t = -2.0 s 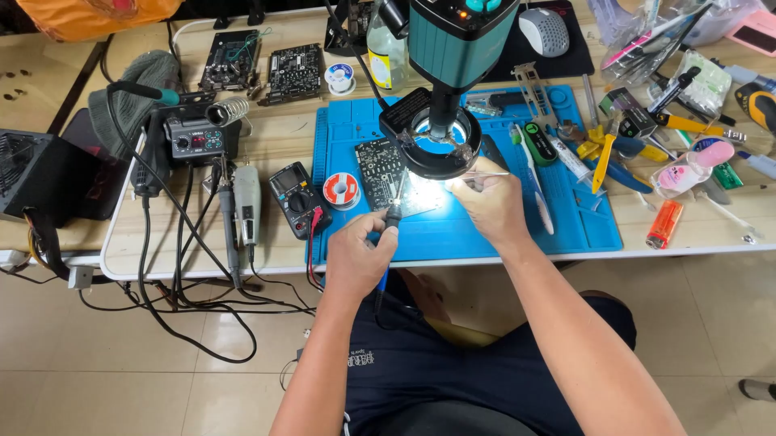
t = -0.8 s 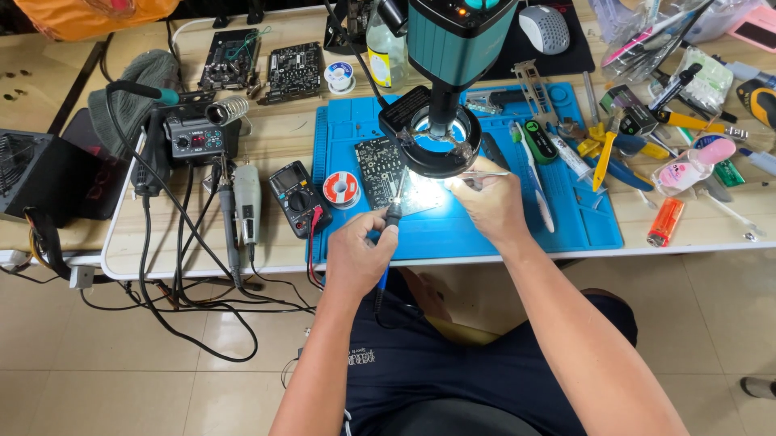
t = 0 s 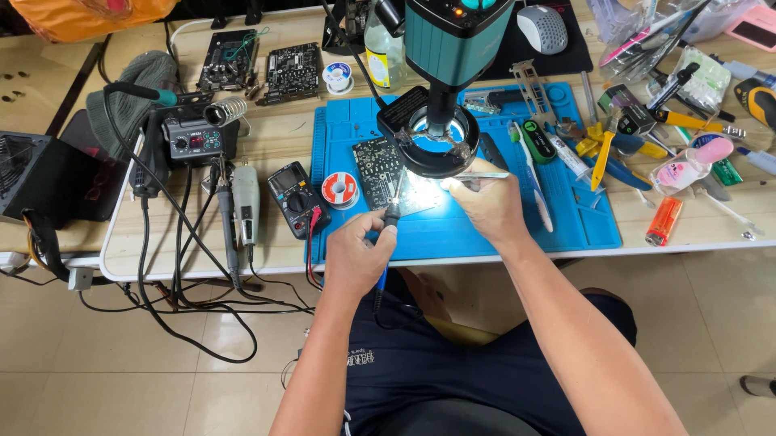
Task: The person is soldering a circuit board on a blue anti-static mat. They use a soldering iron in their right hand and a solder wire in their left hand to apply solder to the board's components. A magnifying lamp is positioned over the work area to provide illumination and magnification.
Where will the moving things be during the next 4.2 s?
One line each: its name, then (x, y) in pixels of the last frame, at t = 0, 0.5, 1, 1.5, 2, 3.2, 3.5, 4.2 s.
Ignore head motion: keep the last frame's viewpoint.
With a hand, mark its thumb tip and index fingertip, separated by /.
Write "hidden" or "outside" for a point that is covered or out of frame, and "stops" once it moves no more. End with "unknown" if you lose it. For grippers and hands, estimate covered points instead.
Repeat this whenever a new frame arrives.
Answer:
right hand: (450, 180)/(445, 177) (450, 181)/(446, 177) (450, 181)/(445, 176) (448, 181)/(444, 176) (447, 178)/(443, 171) (463, 159)/(460, 179) (440, 159)/(440, 174) (441, 141)/(446, 165)

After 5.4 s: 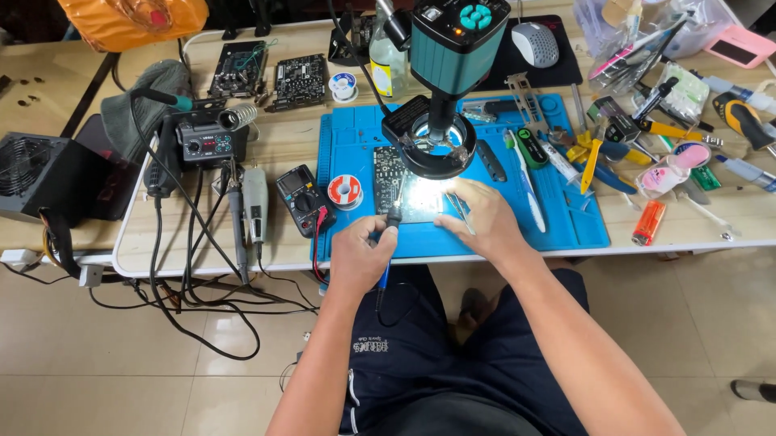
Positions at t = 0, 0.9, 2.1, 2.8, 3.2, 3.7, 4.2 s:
metal tweezers: (460, 211) (457, 208) (476, 197) (474, 196) (471, 198) (471, 196) (470, 187)
right hand: (437, 214)/(444, 192) (430, 210)/(442, 190) (446, 196)/(448, 185) (446, 198)/(445, 194) (445, 198)/(443, 198) (446, 199)/(445, 194) (441, 189)/(442, 188)

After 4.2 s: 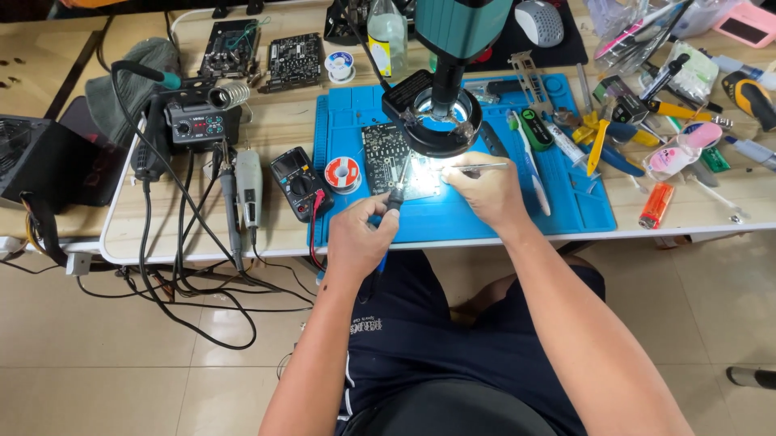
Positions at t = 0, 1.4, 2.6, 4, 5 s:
metal tweezers: (474, 167) (476, 169) (475, 169) (476, 170) (545, 133)
right hand: (444, 170)/(445, 169) (448, 172)/(449, 171) (449, 170)/(449, 170) (448, 171)/(449, 171) (525, 152)/(534, 137)

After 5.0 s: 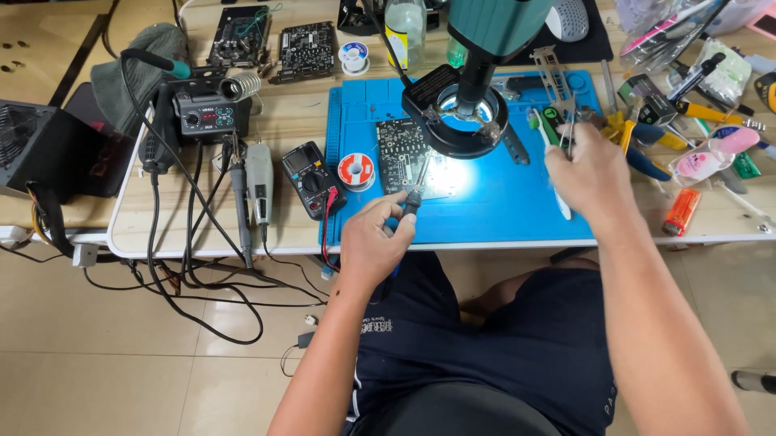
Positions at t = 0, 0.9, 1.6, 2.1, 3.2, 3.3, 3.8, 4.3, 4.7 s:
blue-handled soldering iron: (410, 208) (481, 271) (522, 226) (522, 190) stops
metal tweezers: (570, 133) (547, 152) stops
red-labelled solder wire spool: (355, 171) (355, 171) (377, 172) (394, 173) (426, 179) stops
left hand: (404, 218)/(403, 224) (479, 294)/(466, 303) (378, 173)/(366, 155) (399, 165)/(401, 168) (433, 170)/(426, 180) stops
right hand: (549, 152)/(558, 136) (486, 298)/(484, 278) (498, 216)/(508, 203) (501, 178)/(504, 178) (498, 188)/(494, 181) stops

